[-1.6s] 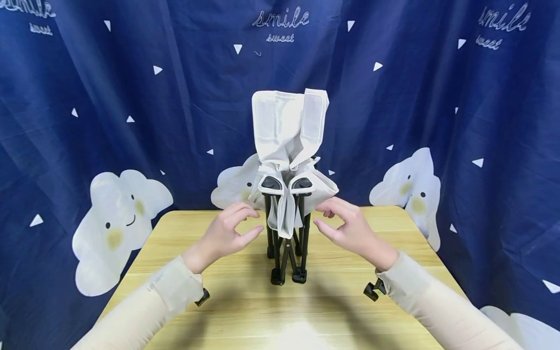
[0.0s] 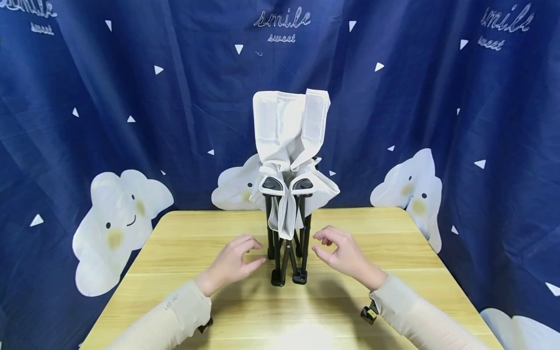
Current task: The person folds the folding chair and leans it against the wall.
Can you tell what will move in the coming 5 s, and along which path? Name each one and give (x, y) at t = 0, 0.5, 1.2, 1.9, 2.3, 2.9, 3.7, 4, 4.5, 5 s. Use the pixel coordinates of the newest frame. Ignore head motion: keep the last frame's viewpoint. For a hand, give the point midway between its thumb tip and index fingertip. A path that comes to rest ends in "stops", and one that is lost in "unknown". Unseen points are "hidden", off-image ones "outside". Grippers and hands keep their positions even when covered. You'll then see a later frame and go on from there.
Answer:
left hand: (261, 257) (263, 261) (266, 263) (271, 263) (273, 265) (277, 267) stops
right hand: (314, 245) (310, 251) (310, 256) (309, 256) (307, 255) (303, 258) (297, 264) stops

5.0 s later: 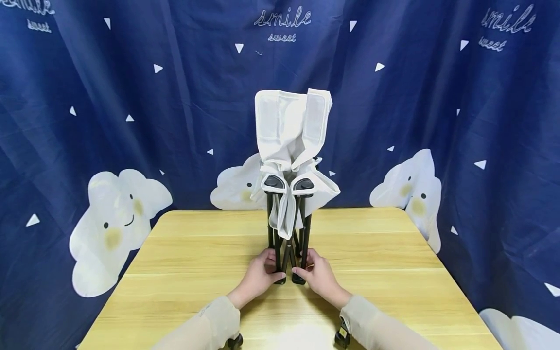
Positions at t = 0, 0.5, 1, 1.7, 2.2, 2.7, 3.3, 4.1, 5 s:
white folding chair with black legs: (290, 183) (290, 181) (291, 177) (291, 173) (291, 170) (291, 167) (291, 165) stops
left hand: (280, 267) (281, 265) (282, 261) (283, 255) (282, 250) (282, 247) (282, 243) (279, 238) (282, 231)
right hand: (295, 266) (295, 263) (296, 259) (296, 253) (295, 249) (295, 246) (295, 242) (298, 238) (298, 231)

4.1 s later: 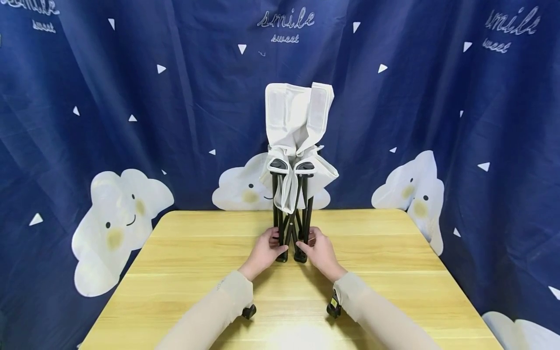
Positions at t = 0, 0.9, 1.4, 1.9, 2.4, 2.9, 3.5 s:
white folding chair with black legs: (293, 166) (294, 163) (295, 160) (295, 157) (294, 155) stops
left hand: (281, 238) (283, 232) (284, 228) (285, 224) (286, 221) (285, 217) (284, 216)
right hand: (300, 238) (300, 231) (301, 227) (301, 224) (301, 219) stops

